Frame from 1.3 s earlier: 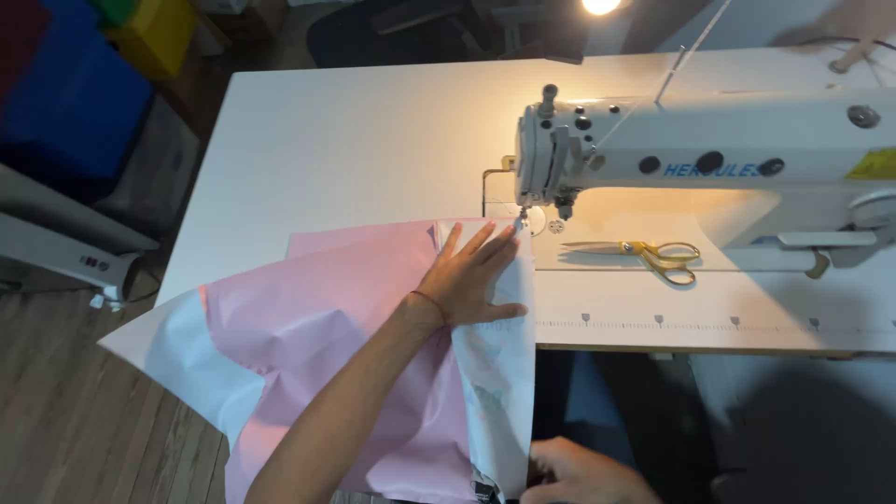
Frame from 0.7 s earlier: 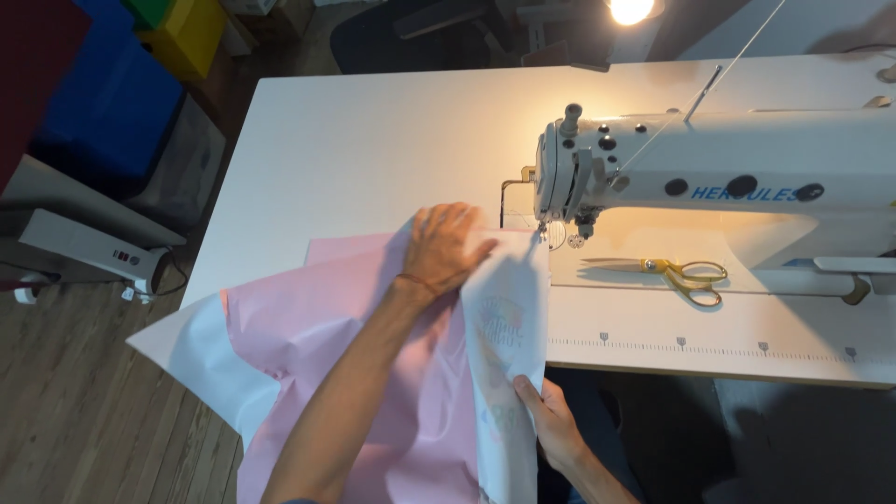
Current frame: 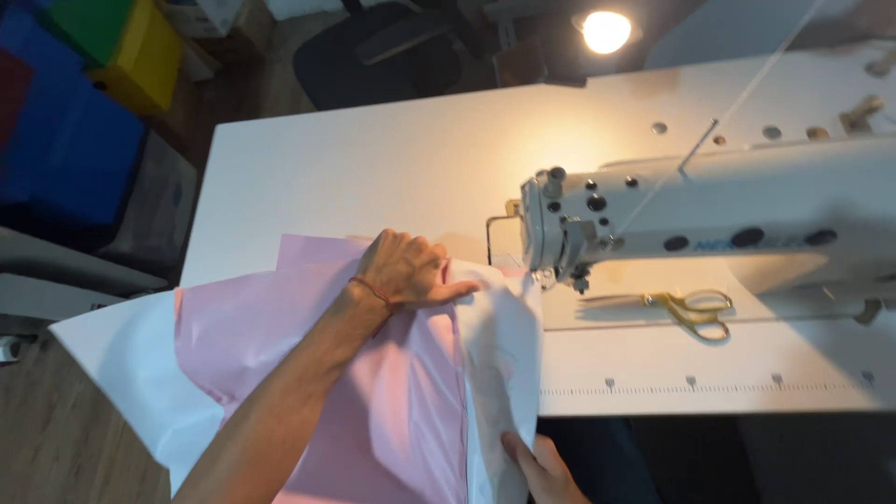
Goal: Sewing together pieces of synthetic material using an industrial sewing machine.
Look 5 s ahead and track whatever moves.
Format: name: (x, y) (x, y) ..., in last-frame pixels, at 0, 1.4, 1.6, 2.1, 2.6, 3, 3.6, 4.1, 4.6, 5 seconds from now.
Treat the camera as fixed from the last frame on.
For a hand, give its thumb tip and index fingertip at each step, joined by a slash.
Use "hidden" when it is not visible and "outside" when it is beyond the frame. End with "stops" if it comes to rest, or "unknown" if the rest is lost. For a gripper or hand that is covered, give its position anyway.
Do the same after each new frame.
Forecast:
pink, white and black synthetic fabric assembly: (357, 399) (371, 421) (374, 424) (376, 424) (379, 423) (383, 427) (382, 411) (377, 405) (376, 411) (378, 412)
left hand: (478, 289)/(431, 282) (518, 282)/(506, 270) (519, 280)/(505, 271) (522, 273)/(505, 272) (519, 272)/(507, 270) (527, 280)/(524, 275) (533, 293)/(516, 281) stops
right hand: (510, 439)/(506, 426) (516, 439)/(501, 439) (516, 440)/(497, 441) (519, 437)/(501, 443) (523, 437)/(504, 444) (530, 433)/(511, 439) (537, 445)/(526, 439) (785, 333)/(826, 306) (796, 337)/(798, 336) (792, 332)/(797, 327)

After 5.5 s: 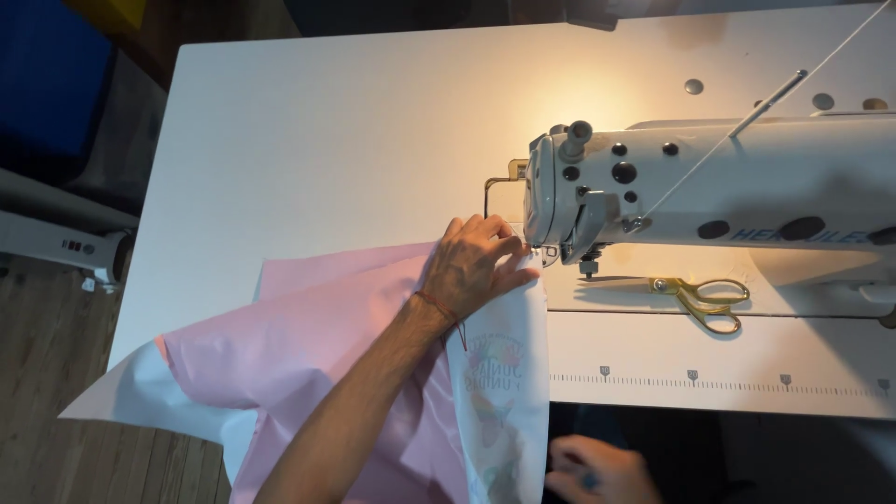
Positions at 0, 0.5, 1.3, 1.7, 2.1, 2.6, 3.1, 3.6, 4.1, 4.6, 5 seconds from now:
pink, white and black synthetic fabric assembly: (364, 403) (363, 399) (363, 405) (364, 404) (366, 398) (370, 390) (372, 386) (364, 385) (350, 360) (338, 389) (354, 392)
left hand: (536, 278)/(516, 259) (539, 293)/(519, 271) (535, 311)/(516, 268) (537, 305)/(526, 260) (536, 297)/(519, 257) (540, 285)/(521, 248) (494, 256)/(477, 199) (356, 317)/(297, 279) (334, 216)/(281, 209) (342, 220)/(322, 200) (515, 277)/(514, 256)
right hand: (553, 477)/(558, 456) (502, 485)/(489, 467) (500, 496)/(484, 488) (500, 492)/(483, 485) (506, 480)/(489, 487) (507, 469)/(495, 480) (506, 458)/(495, 450) (508, 452)/(498, 449) (516, 463)/(497, 453) (493, 460)/(476, 452) (506, 465)/(494, 468)

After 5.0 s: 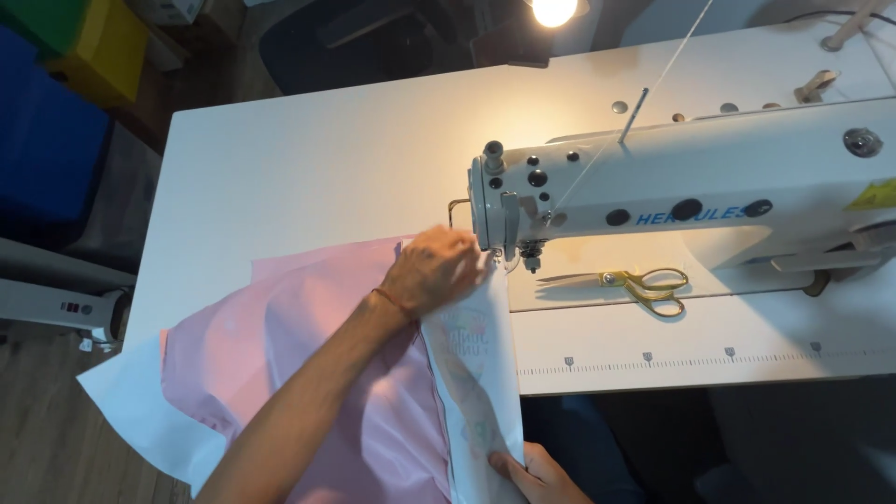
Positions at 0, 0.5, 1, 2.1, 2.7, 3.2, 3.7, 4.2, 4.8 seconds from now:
pink, white and black synthetic fabric assembly: (343, 389) (345, 386) (346, 386) (346, 380) (344, 378) (343, 376) (344, 370) (347, 359) (345, 349)
left hand: (478, 272)/(476, 253) (469, 228)/(469, 221) (468, 226)/(467, 226) (471, 227)/(466, 229) (474, 225)/(462, 234) (469, 229)/(463, 236) (471, 224)/(461, 226) (468, 201)/(459, 212) (466, 186)/(460, 198)
right hand: (492, 453)/(482, 460) (491, 458)/(484, 438) (486, 462)/(482, 454) (500, 431)/(493, 433) (503, 439)/(490, 444) (502, 440)/(487, 443) (504, 436)/(492, 446) (500, 425)/(488, 438) (502, 423)/(489, 434)

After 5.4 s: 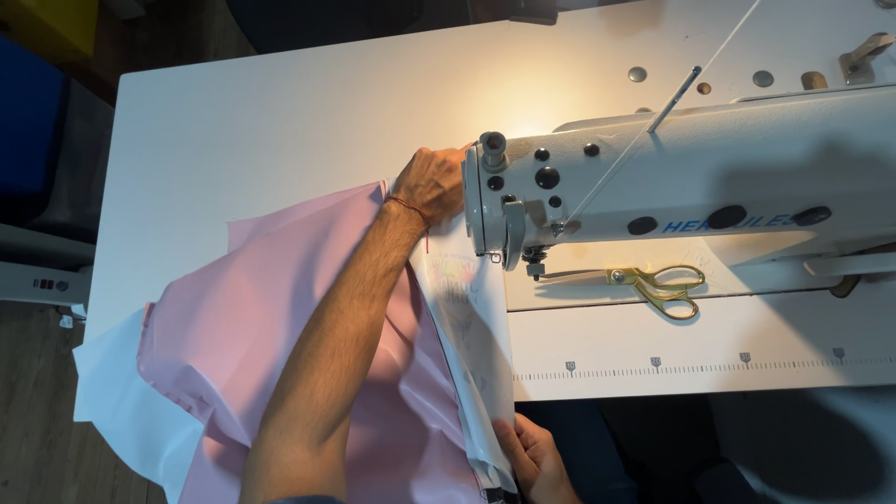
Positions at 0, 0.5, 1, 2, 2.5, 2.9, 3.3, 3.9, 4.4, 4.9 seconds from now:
pink, white and black synthetic fabric assembly: (330, 347) (330, 342) (331, 341) (335, 334) (333, 322) (332, 324) (329, 322) (327, 322) (326, 314) (325, 306)
left hand: (465, 157)/(457, 174) (458, 150)/(455, 165) (482, 174)/(474, 174) (479, 155)/(472, 154) (484, 153)/(483, 150) (493, 155)/(483, 148) (500, 139)/(484, 140) (492, 140)/(487, 139) (497, 137)/(490, 146) (500, 127)/(487, 140)
right hand: (501, 423)/(486, 435) (502, 423)/(484, 428) (502, 419)/(484, 434) (506, 416)/(485, 428) (492, 432)/(482, 422) (492, 430)/(483, 425) (505, 431)/(494, 418) (490, 360)/(497, 298) (487, 371)/(503, 305) (489, 365)/(499, 296)

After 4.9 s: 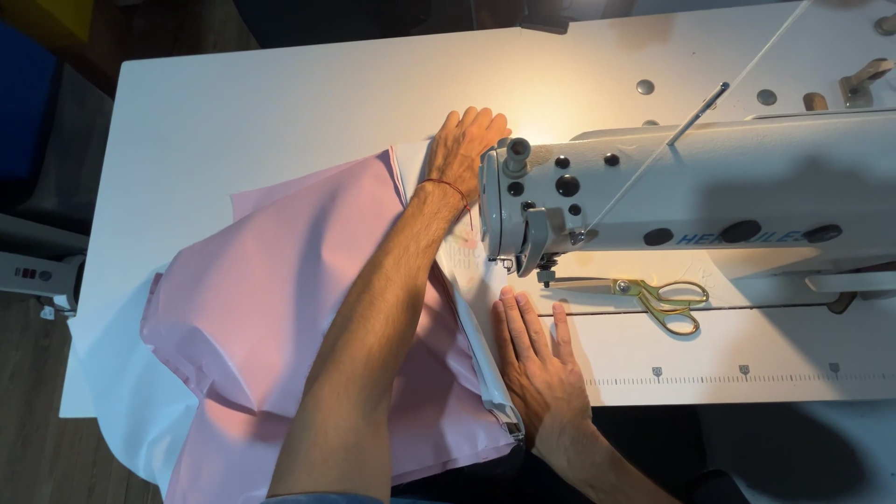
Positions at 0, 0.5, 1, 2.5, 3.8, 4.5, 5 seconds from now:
pink, white and black synthetic fabric assembly: (328, 308) (329, 299) (328, 293) (341, 289) (326, 261) (306, 259) (309, 278)
left hand: (506, 136)/(492, 149) (500, 131)/(485, 143) (501, 119)/(487, 132) (460, 105)/(451, 84) (151, 240)/(155, 203) (474, 412)/(500, 384) (463, 420)/(456, 406)
right hand: (490, 371)/(502, 302) (502, 355)/(503, 294) (519, 352)/(499, 284) (524, 368)/(513, 300) (467, 434)/(477, 376) (499, 424)/(504, 365) (499, 421)/(518, 402)

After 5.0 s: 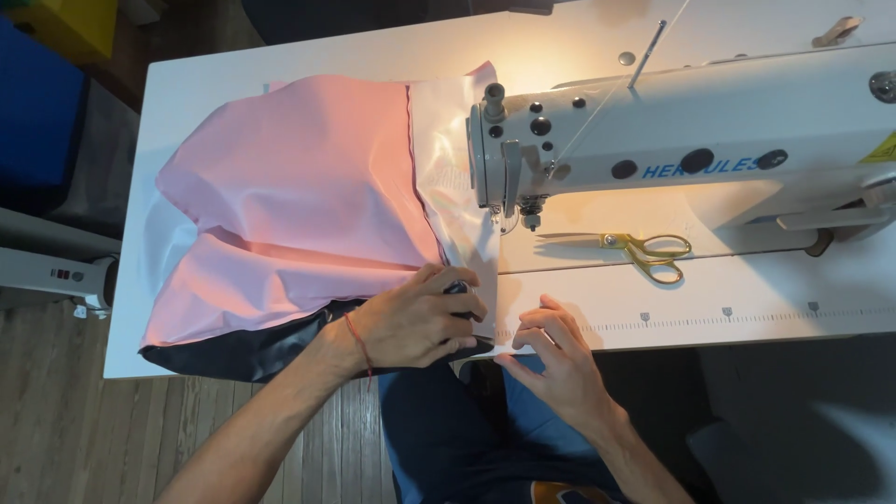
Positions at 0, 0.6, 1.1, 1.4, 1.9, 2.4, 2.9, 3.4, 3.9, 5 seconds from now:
pink, white and black synthetic fabric assembly: (329, 227) (331, 227) (329, 233) (330, 231) (337, 238) (333, 239) (331, 242) (327, 251) (324, 249) (328, 230)
left hand: (467, 350)/(460, 341) (456, 341)/(454, 338) (468, 357)/(463, 342) (469, 338)/(470, 327) (480, 359)/(482, 348) (488, 335)/(482, 330) (486, 100)/(465, 67) (488, 90)/(475, 92) (486, 89)/(472, 94) (481, 69)/(466, 72)
right hand: (502, 362)/(518, 342) (485, 357)/(487, 355) (500, 360)/(500, 352) (497, 358)/(499, 351) (510, 362)/(510, 350) (515, 358)/(515, 356) (508, 349)/(503, 334) (500, 341)/(493, 321) (508, 342)/(499, 322) (509, 307)/(501, 288)

